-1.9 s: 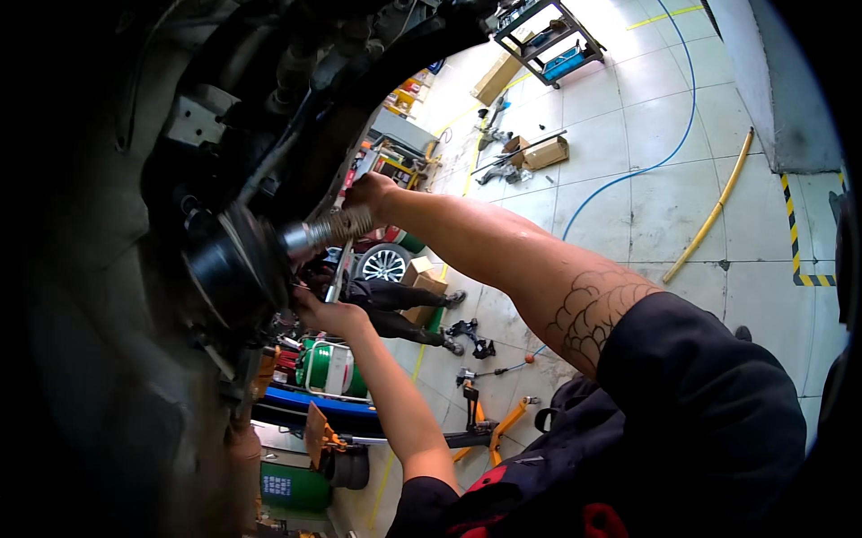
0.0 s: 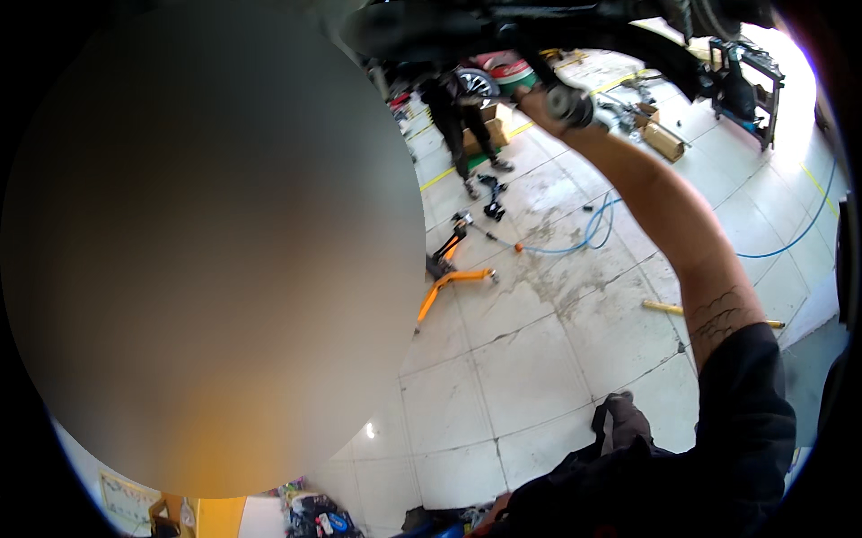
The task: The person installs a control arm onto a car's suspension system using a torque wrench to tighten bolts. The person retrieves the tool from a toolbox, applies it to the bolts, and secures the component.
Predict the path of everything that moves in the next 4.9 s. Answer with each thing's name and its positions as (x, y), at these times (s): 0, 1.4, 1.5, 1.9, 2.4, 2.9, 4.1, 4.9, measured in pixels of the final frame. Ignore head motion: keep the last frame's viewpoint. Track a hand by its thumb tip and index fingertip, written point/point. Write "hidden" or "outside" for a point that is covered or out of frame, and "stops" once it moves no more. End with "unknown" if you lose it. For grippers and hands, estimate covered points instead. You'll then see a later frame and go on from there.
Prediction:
chrome ratchet wrench with black grip: (496, 98) (518, 69) (518, 69) (524, 62) (521, 69) stops
left hand: (510, 467)/(512, 470) (563, 482)/(569, 483) (567, 486)/(572, 486) (564, 502)/(564, 505) (564, 514)/(565, 516) (558, 508)/(560, 502) (573, 495)/(573, 498) (566, 513)/(568, 511)
right hand: (537, 66)/(521, 61) (543, 72)/(548, 60) (542, 72)/(545, 60) (550, 70)/(546, 56) (547, 77)/(551, 65) (549, 78)/(553, 67) (551, 78)/(551, 68) (543, 70)/(552, 62)

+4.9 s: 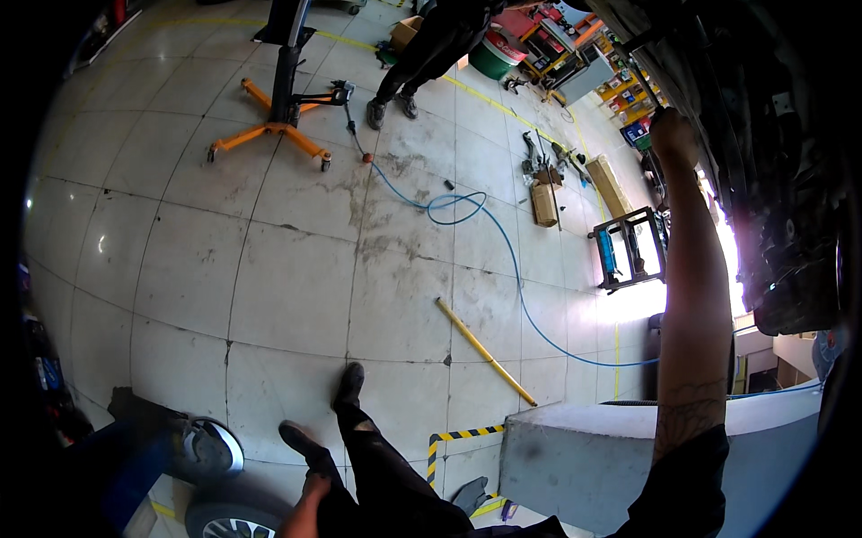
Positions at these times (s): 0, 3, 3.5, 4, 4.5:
left hand: (326, 489)/(323, 484) (324, 480)/(318, 480) (289, 498)/(282, 497) (317, 509)/(317, 506) (325, 490)/(324, 490)

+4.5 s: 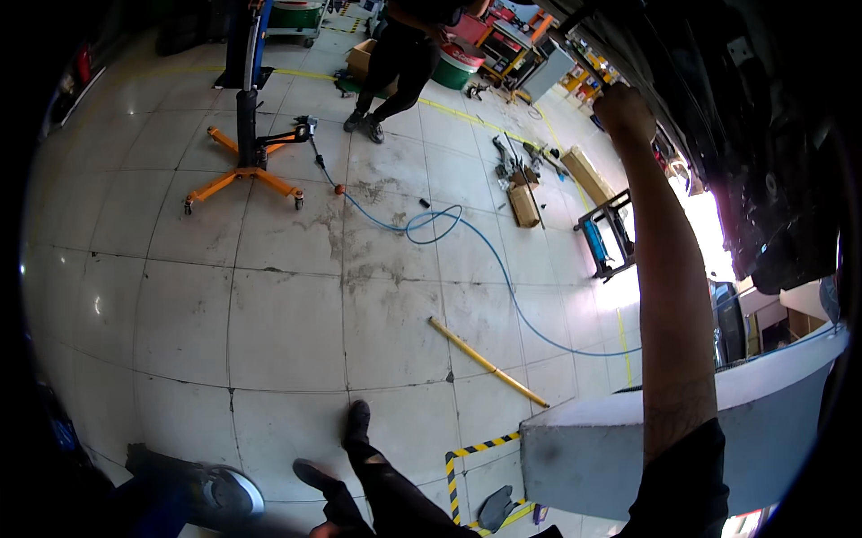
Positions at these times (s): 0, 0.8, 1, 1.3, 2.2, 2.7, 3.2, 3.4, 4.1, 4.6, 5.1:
chrome ratchet wrench with black grip: (590, 67) (577, 65) (574, 60) (574, 62) (579, 65) (577, 59) (563, 58) (570, 61) (582, 62) (548, 56) (559, 59)
left hand: (337, 522)/(337, 521) (244, 388)/(244, 382) (158, 318)/(167, 283) unknown
right hand: (606, 99)/(612, 94) (586, 90)/(593, 91) (591, 81)/(593, 79) (593, 88)/(589, 84) (593, 87)/(589, 85) (592, 87)/(587, 80) (578, 83)/(571, 80) (587, 90)/(578, 86) (581, 80)/(572, 74) (568, 91)/(571, 91) (590, 83)/(592, 77)

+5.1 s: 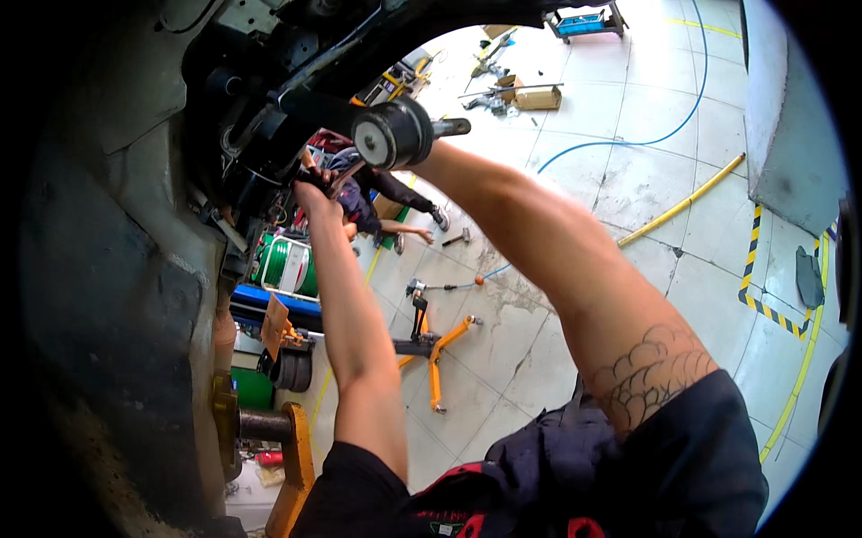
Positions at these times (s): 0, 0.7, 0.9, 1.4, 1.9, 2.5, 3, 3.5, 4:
chrome ratchet wrench with black grip: (350, 171) (345, 174) (363, 132) (337, 167) (344, 165) (346, 169) (361, 180) (361, 172) (351, 146)
left hand: (295, 165)/(314, 164) (298, 185)/(312, 178) (298, 196)/(306, 189) (300, 205)/(304, 194) (322, 191)/(309, 180) (311, 184)/(313, 174) (304, 196)/(314, 191) (315, 197)/(315, 190) (312, 184)/(318, 180)
right hand: (368, 147)/(362, 141) (360, 157)/(353, 149) (368, 157)/(361, 153) (363, 169)/(367, 163) (367, 131)/(354, 124) (359, 119)/(348, 112) (374, 158)/(374, 149) (377, 150)/(379, 143) (362, 124)/(354, 119)

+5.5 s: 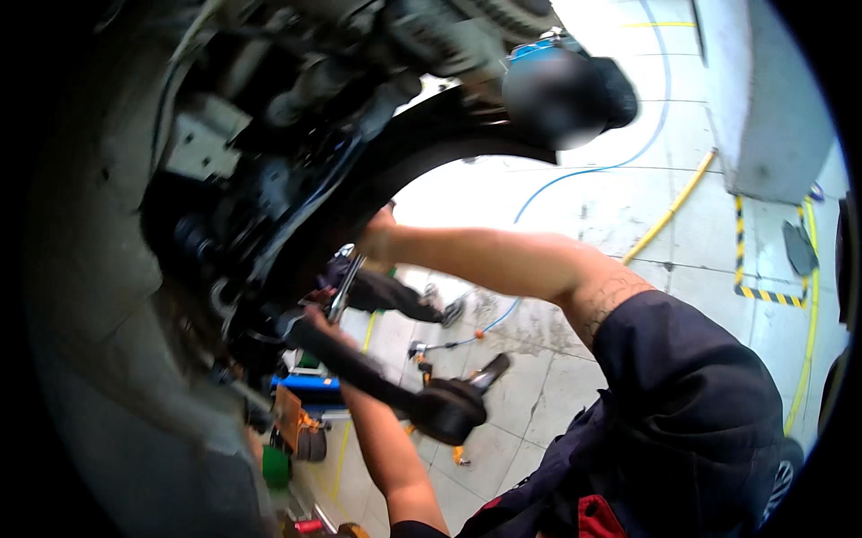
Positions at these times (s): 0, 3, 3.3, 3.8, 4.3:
chrome ratchet wrench with black grip: (346, 281) (356, 293) (371, 274) (363, 269) (358, 271)
left hand: (309, 307)/(315, 291) (320, 301)/(325, 296) (328, 303)/(333, 297) (312, 307)/(321, 292) (319, 300)/(321, 288)
right hand: (369, 253)/(360, 244) (385, 246)/(380, 238) (390, 241)/(380, 236) (368, 238)/(357, 231) (375, 234)/(368, 229)

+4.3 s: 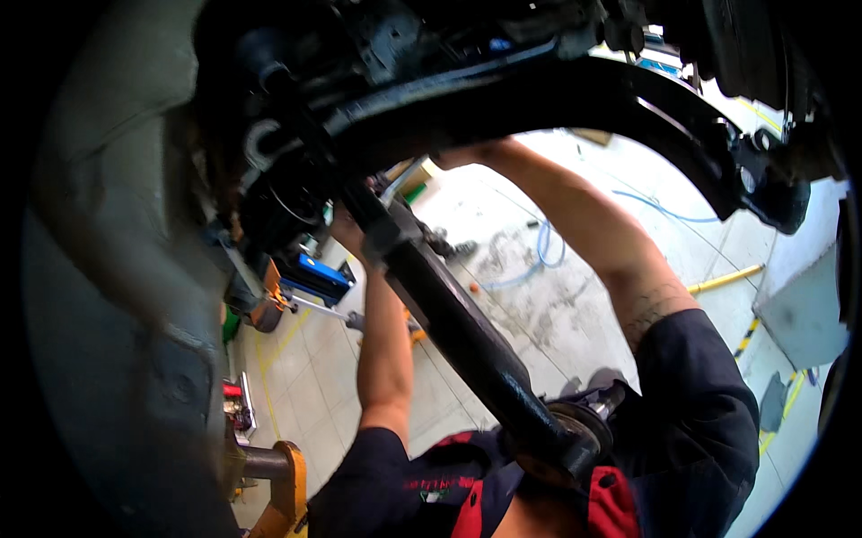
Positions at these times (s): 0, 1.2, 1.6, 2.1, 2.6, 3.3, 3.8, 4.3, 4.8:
chrome ratchet wrench with black grip: (404, 178) (398, 186) (394, 188) (386, 190) (396, 184) (464, 240) (580, 478) (609, 486) (696, 433)
left hand: (352, 190)/(359, 178) (344, 192)/(353, 178) (322, 191)/(336, 175) (333, 195)/(335, 175) (333, 180)/(336, 170) (402, 239)/(419, 236) (572, 457)/(571, 461) (598, 467)/(596, 466) (682, 413)/(674, 413)
right hand: (438, 149)/(431, 142) (424, 145)/(417, 135) (443, 175)/(442, 171) (423, 173)/(416, 158) (442, 168)/(428, 161) (475, 233)/(470, 216) (614, 493)/(615, 486) (631, 496)/(631, 488) (713, 445)/(714, 438)

